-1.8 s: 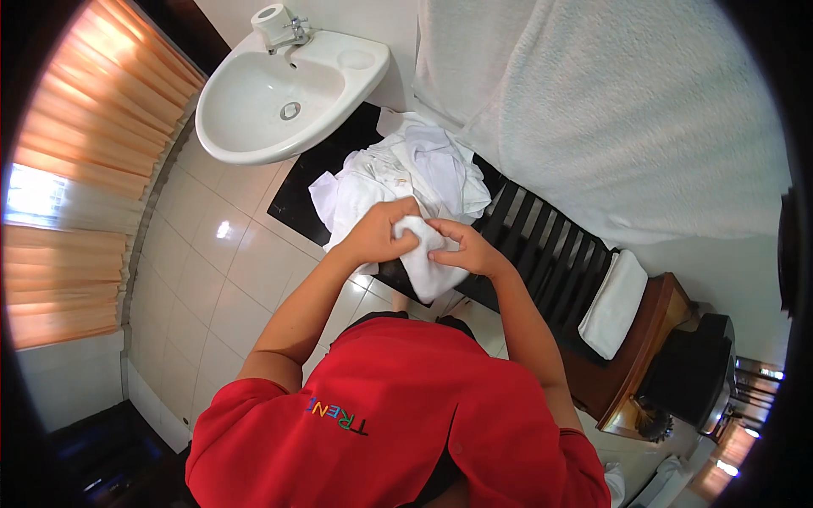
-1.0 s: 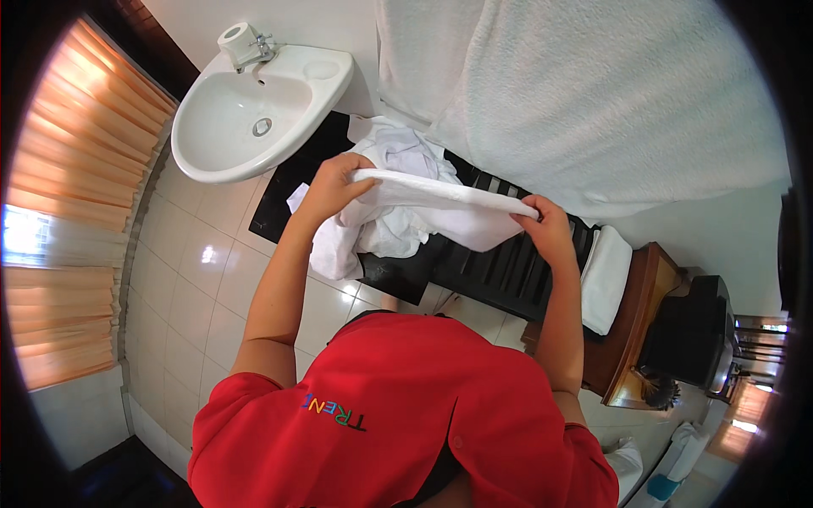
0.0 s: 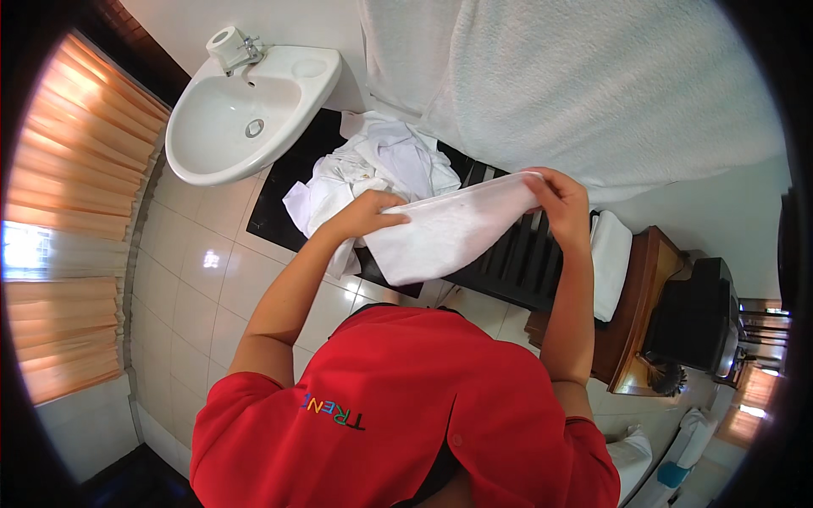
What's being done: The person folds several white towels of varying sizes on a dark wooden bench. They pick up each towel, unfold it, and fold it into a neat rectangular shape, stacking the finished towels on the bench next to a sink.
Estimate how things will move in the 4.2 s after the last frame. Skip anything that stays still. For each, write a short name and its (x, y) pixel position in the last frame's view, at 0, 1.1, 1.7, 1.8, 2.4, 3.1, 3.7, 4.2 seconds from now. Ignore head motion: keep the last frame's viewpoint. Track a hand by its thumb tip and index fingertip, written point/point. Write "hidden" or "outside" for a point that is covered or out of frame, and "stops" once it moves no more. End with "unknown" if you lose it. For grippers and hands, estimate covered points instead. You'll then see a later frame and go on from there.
small white hand towel: (451, 229) (380, 194) (374, 189) (371, 188) (393, 194) (461, 240) (548, 275) (623, 266)
left hand: (405, 220)/(406, 214) (321, 188)/(320, 190) (327, 167)/(322, 167) (328, 169)/(326, 171) (384, 215)/(391, 217) (438, 231)/(445, 211) (509, 278)/(514, 264) (535, 243)/(536, 235)
right hand: (528, 178)/(522, 174) (453, 184)/(452, 185) (411, 170)/(414, 155) (398, 172)/(401, 157) (414, 189)/(420, 185) (486, 256)/(495, 241) (544, 272)/(538, 256) (611, 268)/(611, 259)

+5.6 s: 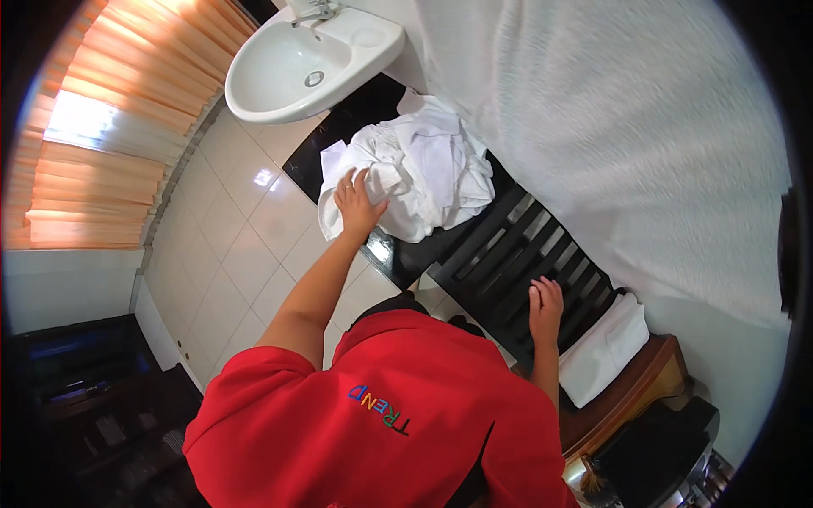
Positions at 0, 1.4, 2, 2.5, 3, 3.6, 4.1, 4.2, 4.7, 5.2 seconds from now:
white hand towel with dark tag: (349, 210) (404, 209) (369, 244) (406, 234) (429, 186) (432, 190) (418, 204) (431, 205) (441, 236) (445, 241)
left hand: (385, 200)/(375, 176) (376, 157)/(387, 161) (418, 211)/(424, 208) (381, 209)/(385, 208) (408, 158)/(418, 167) (443, 186)/(461, 188) (428, 184)/(449, 189) (425, 173)/(446, 180) (439, 179)/(461, 187) (440, 230)/(458, 192)
right hand: (535, 290)/(537, 283) (485, 233)/(487, 233) (434, 225)/(435, 223) (509, 224)/(506, 219) (505, 209)/(512, 216) (446, 194)/(460, 188) (475, 220)/(532, 181) (461, 238)/(494, 194) (512, 214)/(514, 200) (492, 255)/(510, 237)

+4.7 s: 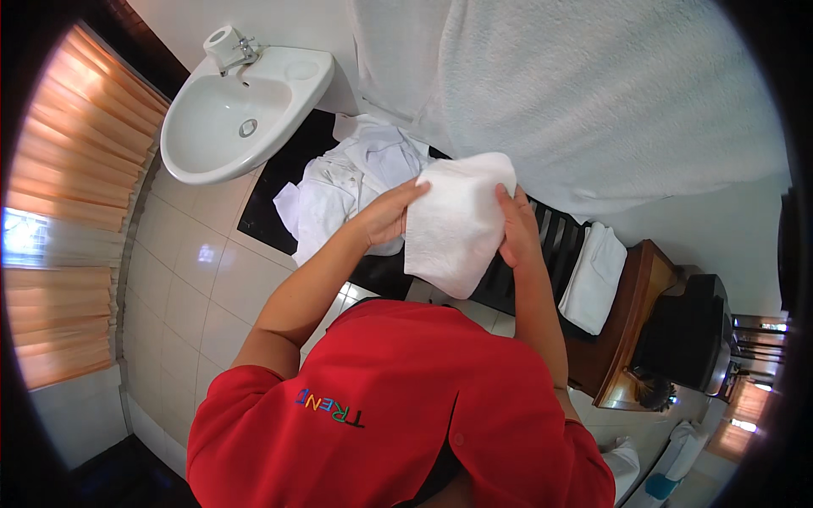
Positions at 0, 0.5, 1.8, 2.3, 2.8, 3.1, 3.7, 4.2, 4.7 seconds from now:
white hand towel with dark tag: (457, 222) (457, 227) (551, 265) (639, 259) (615, 257) stops
pale lavender-white towel with label: (387, 157) (387, 157) (387, 157) (387, 157) (387, 157) (387, 157) (387, 157) (392, 170) (410, 212)
left hand: (424, 179)/(440, 182) (434, 226)/(438, 188) (517, 273)/(517, 246) (506, 253)/(496, 239) (499, 265)/(490, 256) (499, 265)/(490, 257) (369, 194)/(355, 184) (369, 153)/(363, 149) (375, 168)/(398, 173)
right hand: (497, 188)/(490, 178) (488, 230)/(494, 210) (564, 264)/(549, 257) (622, 266)/(630, 259) (589, 272)/(597, 253) (583, 270)/(595, 251) (525, 279)/(528, 265) (501, 278)/(505, 264) (444, 223)/(457, 182)

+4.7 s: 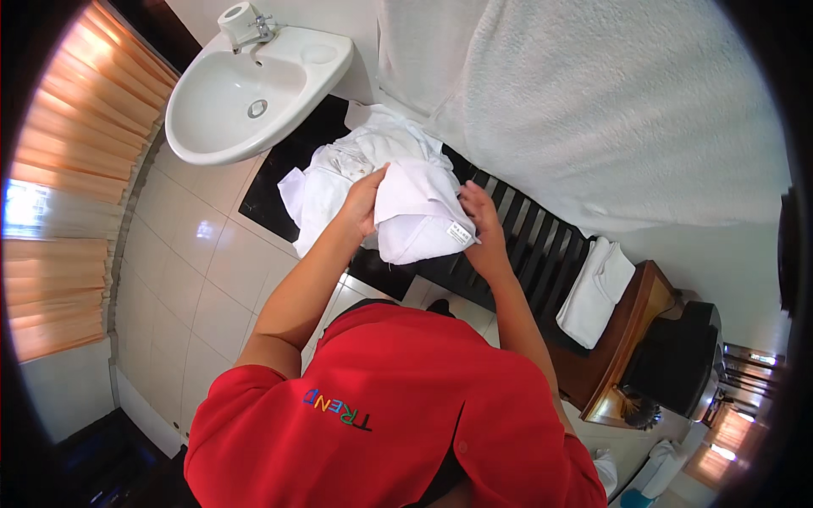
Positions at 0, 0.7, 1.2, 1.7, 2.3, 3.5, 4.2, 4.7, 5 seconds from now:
pale lavender-white towel with label: (419, 212) (441, 230) (463, 215) (492, 233) (518, 222) (474, 265) (472, 264) (487, 257) (493, 256)
left hand: (388, 164)/(411, 171) (430, 225)/(430, 194) (403, 200)/(419, 204) (464, 235)/(464, 187) (472, 181)/(476, 175) (443, 224)/(433, 221) (438, 271)/(435, 268) (463, 244)/(464, 243) (469, 254)/(474, 228)
right hand: (454, 228)/(471, 187) (471, 224)/(466, 218) (527, 212)/(514, 207) (512, 218)/(505, 218) (591, 246)/(587, 241) (521, 274)/(525, 274) (483, 255)/(490, 245) (508, 255)/(510, 250) (520, 263)/(532, 252)

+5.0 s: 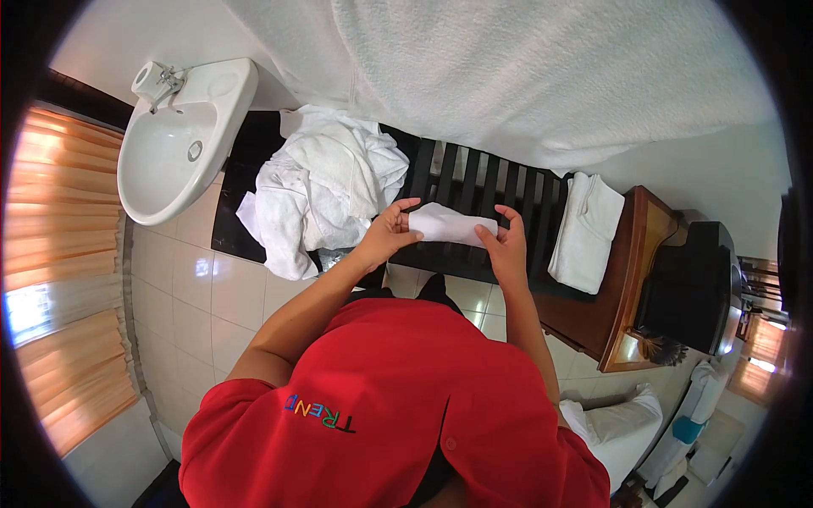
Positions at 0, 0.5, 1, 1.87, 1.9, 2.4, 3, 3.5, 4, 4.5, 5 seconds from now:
pale lavender-white towel with label: (450, 226) (432, 237) (463, 243) (643, 210) (637, 209) (613, 207) (594, 209) (598, 207) (600, 206) (595, 205) (605, 207)
small off-white towel: hidden hidden hidden hidden hidden hidden hidden hidden hidden (381, 175) (346, 175)
left hand: (420, 232)/(420, 202) (417, 229)/(418, 220) (432, 237)/(436, 224) (498, 213)/(495, 209) (497, 215)/(493, 211) (489, 227)/(482, 223) (491, 233)/(483, 230) (493, 233)/(485, 229) (488, 234)/(480, 230) (473, 237)/(466, 231) (363, 213)/(353, 205)
right hand: (478, 228)/(491, 212) (458, 245)/(469, 219) (494, 231)/(485, 227) (617, 214)/(626, 199) (607, 216)/(616, 200) (582, 209)/(589, 196) (594, 213)/(604, 222) (599, 211)/(603, 206) (601, 206)/(616, 198) (574, 196)/(588, 184) (520, 219)/(526, 202)

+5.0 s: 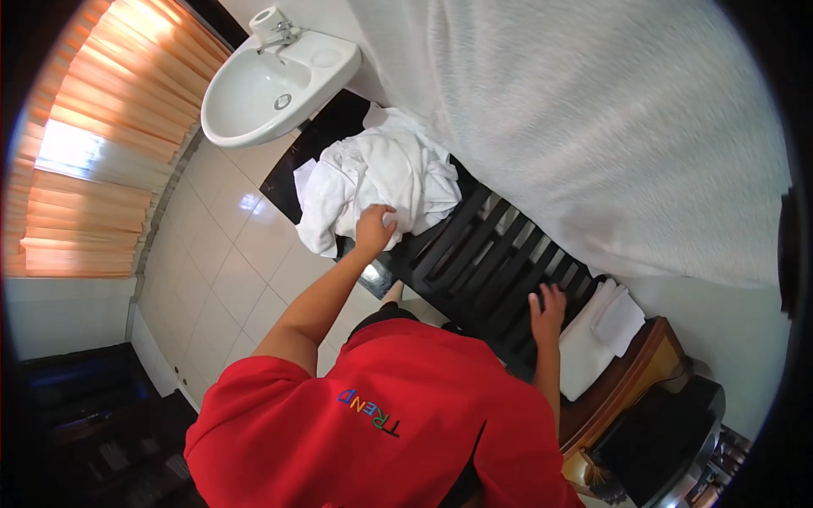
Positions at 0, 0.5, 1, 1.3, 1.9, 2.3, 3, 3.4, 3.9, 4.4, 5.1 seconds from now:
small off-white towel: (394, 184) (382, 179) (364, 175) (360, 220) (414, 251) (453, 274) (427, 236) (401, 256) (430, 272) (456, 302) (465, 315)
left hand: (398, 225)/(393, 214) (399, 217)/(392, 211) (409, 229)/(406, 231) (388, 236)/(392, 216) (401, 256)/(405, 238) (402, 217)/(404, 212) (439, 235)/(454, 238) (431, 242)/(446, 238) (417, 273)/(444, 246) (441, 275)/(458, 262) (452, 284)/(453, 276)
right hand: (534, 296)/(547, 284) (456, 273)/(465, 261) (403, 232)/(411, 214) (404, 223)/(407, 214) (490, 258)/(489, 251) (549, 288)/(551, 283) (445, 243)/(463, 233) (431, 254)/(442, 232) (498, 270)/(511, 265) (494, 302)/(509, 296) (513, 323)/(530, 318)

